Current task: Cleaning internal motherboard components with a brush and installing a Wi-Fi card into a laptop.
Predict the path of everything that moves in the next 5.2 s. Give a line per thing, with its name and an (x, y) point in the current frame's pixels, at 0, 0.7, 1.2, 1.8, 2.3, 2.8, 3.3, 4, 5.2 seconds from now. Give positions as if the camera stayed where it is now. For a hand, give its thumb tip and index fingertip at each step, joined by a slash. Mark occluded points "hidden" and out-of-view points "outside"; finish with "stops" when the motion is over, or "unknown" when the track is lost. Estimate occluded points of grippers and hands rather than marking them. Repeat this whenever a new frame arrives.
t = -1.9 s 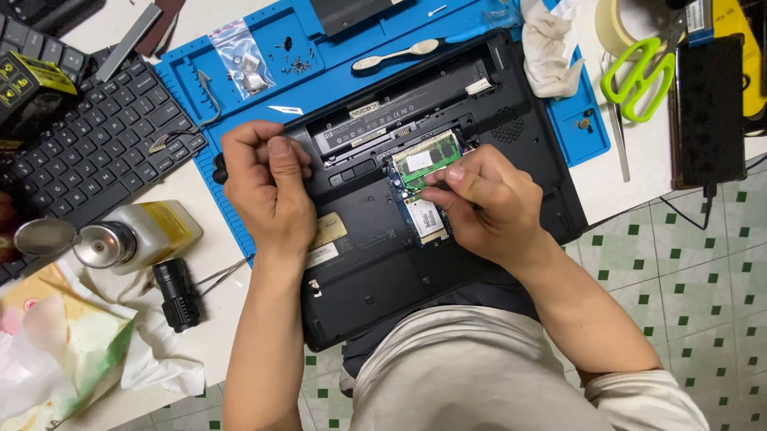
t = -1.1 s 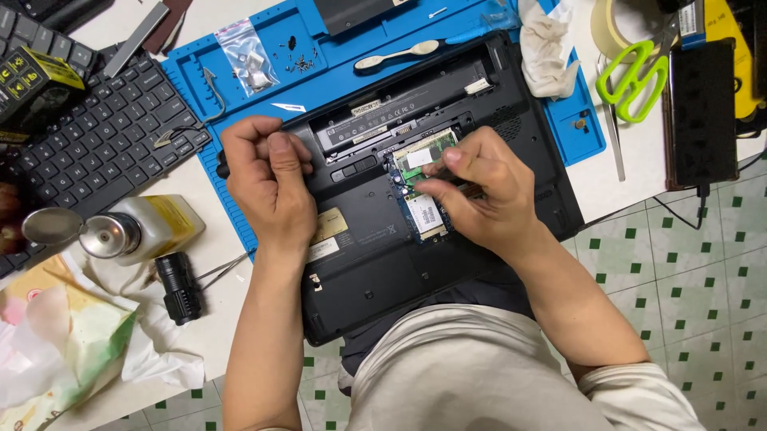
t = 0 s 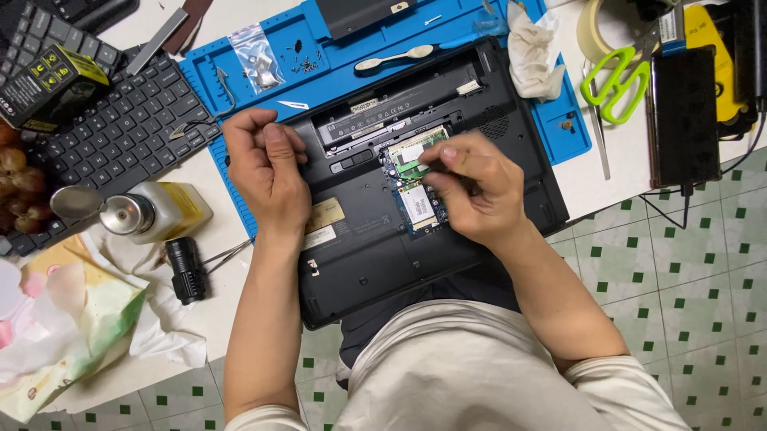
black precision screwdriver: (446, 171) (450, 173) (449, 172) (450, 167) (451, 164) (450, 163) (466, 154) (479, 155) (626, 111)
left hand: (270, 126)/(275, 116) (268, 126)/(272, 116) (267, 125)/(272, 116) (269, 125)/(275, 115) (272, 125)/(278, 115) (275, 124)/(280, 115) (323, 135)/(329, 121) (428, 192)/(424, 185) outside
right hand: (422, 169)/(435, 156) (426, 170)/(447, 150) (430, 173)/(442, 155) (433, 170)/(450, 148) (438, 168)/(457, 140) (435, 169)/(456, 142) (453, 167)/(498, 129) (469, 166)/(524, 120) (608, 113)/(691, 98)

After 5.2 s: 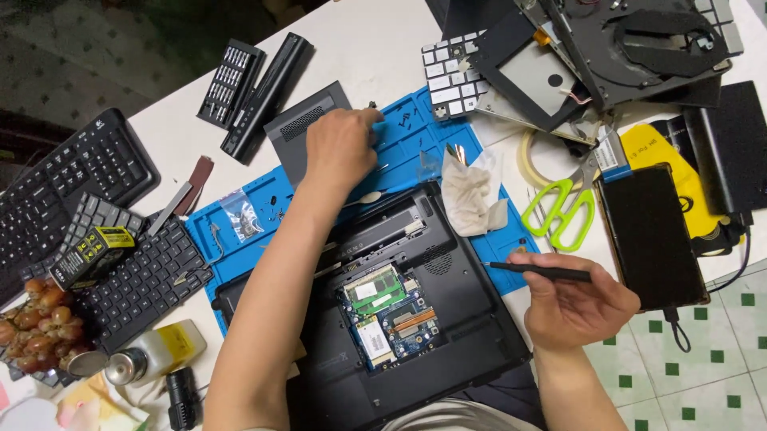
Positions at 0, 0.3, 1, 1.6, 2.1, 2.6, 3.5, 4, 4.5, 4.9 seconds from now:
black precision screwdriver: (542, 272) (537, 271) (533, 270) (534, 271) (534, 271) (541, 273) (381, 347) (372, 334) (346, 356) (347, 346)
left hand: (361, 138)/(379, 122) (356, 147)/(360, 142) (372, 136)/(381, 130) (381, 126)/(399, 125) (375, 134)/(383, 133) (308, 116)/(305, 126) (213, 284)/(219, 280) (212, 283)/(218, 274) stops
right hand: (532, 267)/(595, 270) (529, 270)/(587, 270) (527, 269)/(586, 266) (528, 270)/(586, 267) (527, 269)/(586, 265) (536, 272)/(594, 270) (376, 347)/(387, 348) (362, 337)/(381, 325) (338, 353)/(336, 355) (343, 342)/(339, 341)

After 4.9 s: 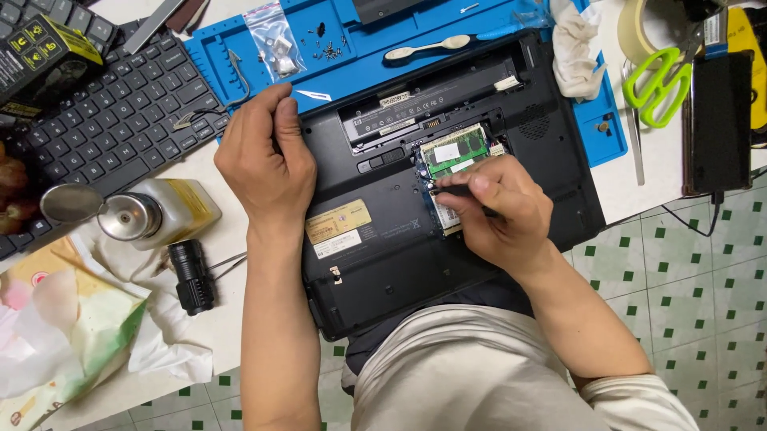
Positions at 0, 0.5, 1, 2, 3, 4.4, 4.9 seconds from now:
right hand: (441, 196)/(468, 179) (432, 192)/(464, 182) (431, 195)/(464, 176) (453, 190)/(474, 187) (454, 187)/(476, 169) (448, 186)/(476, 158) (448, 187)/(477, 159)

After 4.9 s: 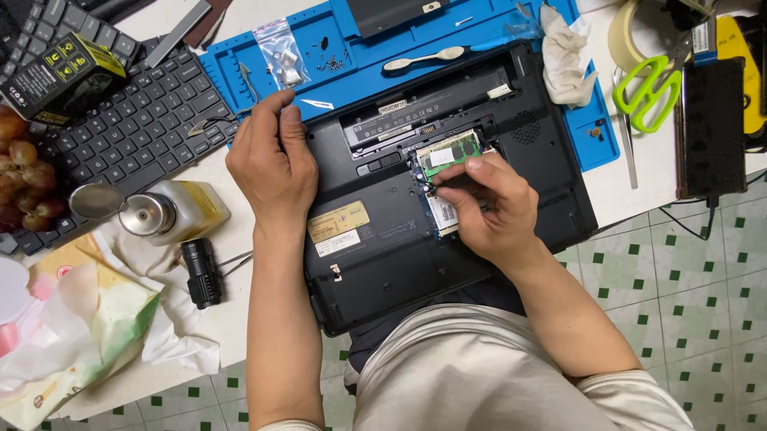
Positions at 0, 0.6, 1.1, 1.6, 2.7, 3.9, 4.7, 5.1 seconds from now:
black precision screwdriver: (458, 181) (457, 181) (470, 169) (474, 162) (588, 154) (688, 115) (743, 294) (709, 281)
left hand: (286, 106)/(291, 95) (290, 106)/(293, 96) (292, 107)/(295, 96) (302, 108)/(305, 98) (447, 180)/(446, 174) outside (435, 198)/(431, 203) (433, 196)/(431, 206)
right hand: (442, 189)/(468, 162) (442, 188)/(463, 162) (454, 185)/(498, 142) (458, 173)/(505, 125) (546, 166)/(664, 118) (653, 121)/(752, 101) (719, 275)/outside (691, 267)/outside

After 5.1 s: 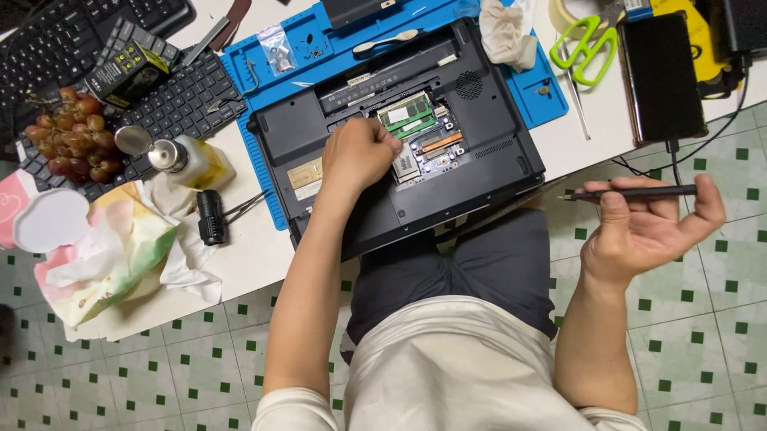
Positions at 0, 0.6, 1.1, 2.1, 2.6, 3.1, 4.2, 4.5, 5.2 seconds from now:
black precision screwdriver: (630, 193) (569, 129) (548, 94) (543, 104) (541, 108) (611, 67) (537, 93) stops
Wi-Fi card with white label: (404, 162) (372, 149) (369, 134) (298, 82) (324, 136) (335, 178) stops
white and blue toothbrush: (406, 35) (406, 35) (406, 35) (406, 35) (406, 35) (406, 35) (406, 35) (401, 35) (367, 38)
left hand: (390, 146)/(388, 154) (360, 135)/(367, 136) (361, 120)/(365, 120) (277, 72)/(282, 68) (310, 121)/(318, 128) (321, 170)/(319, 167) (321, 83)/(313, 75) (358, 57)/(362, 47) (302, 68)/(304, 62)
right hand: (616, 185)/(694, 183) (556, 127)/(622, 102) (531, 101)/(589, 47) (563, 11)/(560, 43) (547, 112)/(538, 94) (611, 77)/(619, 60) (545, 83)/(546, 76) (562, 84)/(562, 77) (458, 84)/(478, 29)

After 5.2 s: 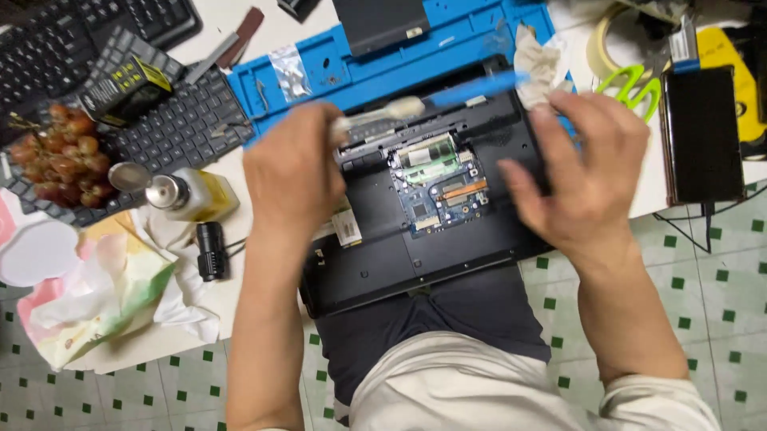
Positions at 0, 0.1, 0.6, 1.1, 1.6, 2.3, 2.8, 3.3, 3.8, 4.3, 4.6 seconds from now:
white and blue toothbrush: (410, 108) (443, 172) (517, 213) (502, 205) (496, 199) (501, 211) (502, 211) (499, 218) (491, 216) (490, 220) (487, 213)
left hand: (329, 124)/(332, 119) (360, 178)/(373, 169) (278, 260)/(293, 232) (299, 262)/(288, 252) (297, 261)/(295, 257) stops
right hand: (507, 161)/(538, 110) (462, 195)/(489, 128) (563, 196)/(517, 196) (545, 188)/(496, 182) (556, 188)/(490, 178) (557, 201)/(498, 192) (557, 210)/(499, 193) (556, 217)/(499, 201) (551, 216)/(492, 201) (549, 214)/(493, 206) (547, 212)/(489, 198)

